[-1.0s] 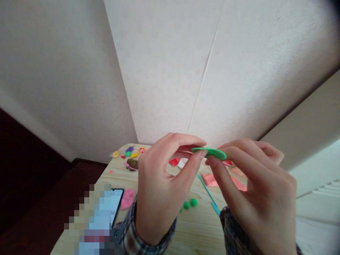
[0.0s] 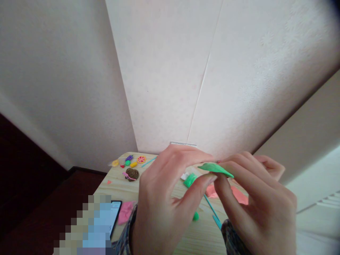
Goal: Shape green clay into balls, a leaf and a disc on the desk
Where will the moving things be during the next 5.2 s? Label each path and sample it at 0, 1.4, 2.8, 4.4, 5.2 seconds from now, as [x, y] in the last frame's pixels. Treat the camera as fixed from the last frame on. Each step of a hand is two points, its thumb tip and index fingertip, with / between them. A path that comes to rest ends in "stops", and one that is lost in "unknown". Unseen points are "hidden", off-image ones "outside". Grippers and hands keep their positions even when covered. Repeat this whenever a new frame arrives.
flattened green clay piece: [216, 169] [215, 177] [216, 169] [209, 181] [203, 178]
left hand: [212, 172]/[221, 168] [205, 168]/[217, 179] [202, 168]/[213, 171] [208, 171]/[212, 173] [205, 171]/[206, 170]
right hand: [215, 174]/[216, 190] [205, 182]/[203, 195] [212, 174]/[215, 165] unknown

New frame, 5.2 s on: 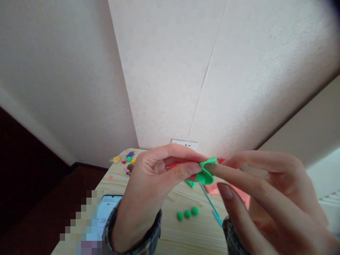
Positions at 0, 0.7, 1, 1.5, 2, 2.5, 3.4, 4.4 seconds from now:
flattened green clay piece: [205, 172] [205, 167] [199, 168] [178, 147] [174, 147] [176, 148] [164, 141] [216, 195]
left hand: [207, 165]/[208, 164] [203, 167]/[209, 170] [197, 168]/[204, 168] [164, 133]/[185, 137] [162, 135]/[188, 153] [163, 136]/[187, 148] [167, 135]/[178, 148] [239, 225]/[247, 190]
right hand: [222, 181]/[208, 175] [225, 183]/[201, 175] [216, 185]/[191, 172] [182, 178]/[174, 145] [178, 178]/[166, 148] [179, 178]/[163, 153] [194, 182]/[173, 160] [217, 182]/[210, 184]

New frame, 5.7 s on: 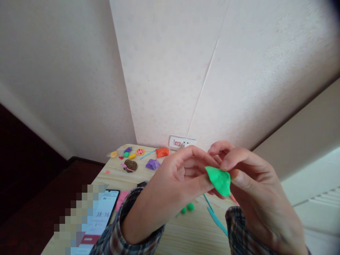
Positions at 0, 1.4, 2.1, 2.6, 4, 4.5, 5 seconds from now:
flattened green clay piece: [219, 181] [229, 185] [226, 185] [236, 190] [231, 185] [226, 183] [228, 186]
left hand: [242, 180]/[218, 171] [241, 181]/[221, 175] [236, 180]/[220, 171] [253, 187]/[233, 188] [246, 180]/[237, 172] [240, 179]/[227, 175] [230, 179]/[232, 176]
right hand: [229, 174]/[225, 173] [237, 177]/[230, 179] [230, 169]/[226, 176] [241, 179]/[237, 179] [245, 175]/[237, 176] [236, 178]/[229, 174] [231, 169]/[231, 178]

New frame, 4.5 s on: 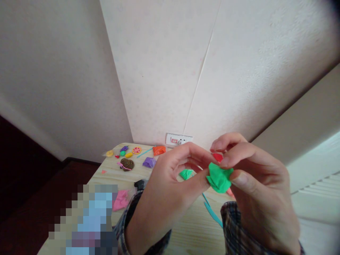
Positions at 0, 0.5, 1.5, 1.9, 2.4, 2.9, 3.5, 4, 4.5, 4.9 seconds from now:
flattened green clay piece: [219, 178] [221, 180] [217, 172] [210, 166] [209, 152] [211, 157] [222, 160] [217, 164] [215, 170] [212, 175]
left hand: [233, 173]/[221, 170] [224, 174]/[226, 171] [227, 161]/[212, 161] [203, 151]/[201, 150] [201, 163]/[208, 150] [202, 158]/[209, 161] [204, 157]/[200, 158] [211, 165]/[215, 168] [211, 165]/[211, 167] [208, 164]/[207, 166]
right hand: [229, 172]/[222, 169] [224, 164]/[224, 173] [223, 163]/[218, 165] [209, 164]/[207, 168] [213, 152]/[209, 155] [215, 159]/[207, 145] [222, 164]/[223, 166] [215, 170]/[215, 167] [221, 173]/[213, 173] [219, 170]/[218, 158]

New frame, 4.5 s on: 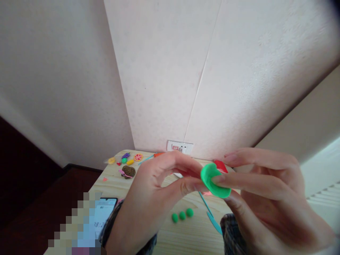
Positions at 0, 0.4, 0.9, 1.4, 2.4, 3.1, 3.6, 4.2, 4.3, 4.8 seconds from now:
flattened green clay piece: [214, 181] [211, 185] [214, 181] [212, 179] [183, 188] [177, 190] [175, 185] [179, 192] [181, 194] [182, 201]
left hand: [210, 175]/[210, 177] [208, 174]/[206, 177] [213, 175]/[205, 159] [212, 174]/[208, 164] [188, 181]/[188, 181] [179, 186]/[179, 185] [174, 183]/[175, 182] [182, 187]/[180, 189] [184, 189]/[182, 191] [186, 195]/[187, 197]
right hand: [220, 183]/[212, 184] [218, 181]/[217, 168] [213, 175]/[212, 175] [219, 176]/[229, 187] [214, 190]/[211, 182] [208, 195]/[206, 194] [206, 200]/[206, 202] [206, 198]/[205, 199] [203, 196]/[201, 196] [186, 196]/[186, 193]

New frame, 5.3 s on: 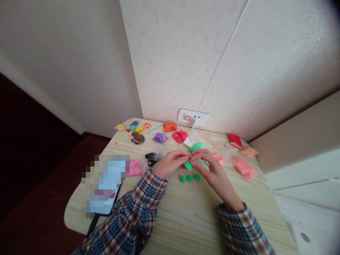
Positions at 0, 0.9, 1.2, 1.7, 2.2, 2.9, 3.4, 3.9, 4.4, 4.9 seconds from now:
flattened green clay piece: [188, 166] [189, 162] [191, 162] [204, 157] [221, 151] [214, 140] [217, 142] [218, 142] [220, 143] [220, 144]
thin light blue sculpting tool: [155, 129] [155, 129] [155, 129] [158, 126] [193, 133] [203, 151] [203, 153] [203, 154] [203, 157] [203, 158]
left hand: [194, 158]/[193, 159] [161, 132]/[164, 130] [151, 127]/[153, 127] [152, 126]/[153, 127] [185, 142]/[185, 141] [195, 157]/[194, 159] [196, 158]/[194, 160] [200, 159]/[196, 163] [201, 161]/[197, 165] [201, 161]/[200, 166]
right hand: [191, 162]/[191, 162] [194, 162]/[191, 161] [196, 161]/[194, 161] [210, 155]/[205, 154] [228, 150]/[223, 149] [219, 135]/[215, 137] [222, 137]/[217, 138] [223, 138]/[218, 140] [225, 138]/[221, 140] [224, 139]/[221, 141]

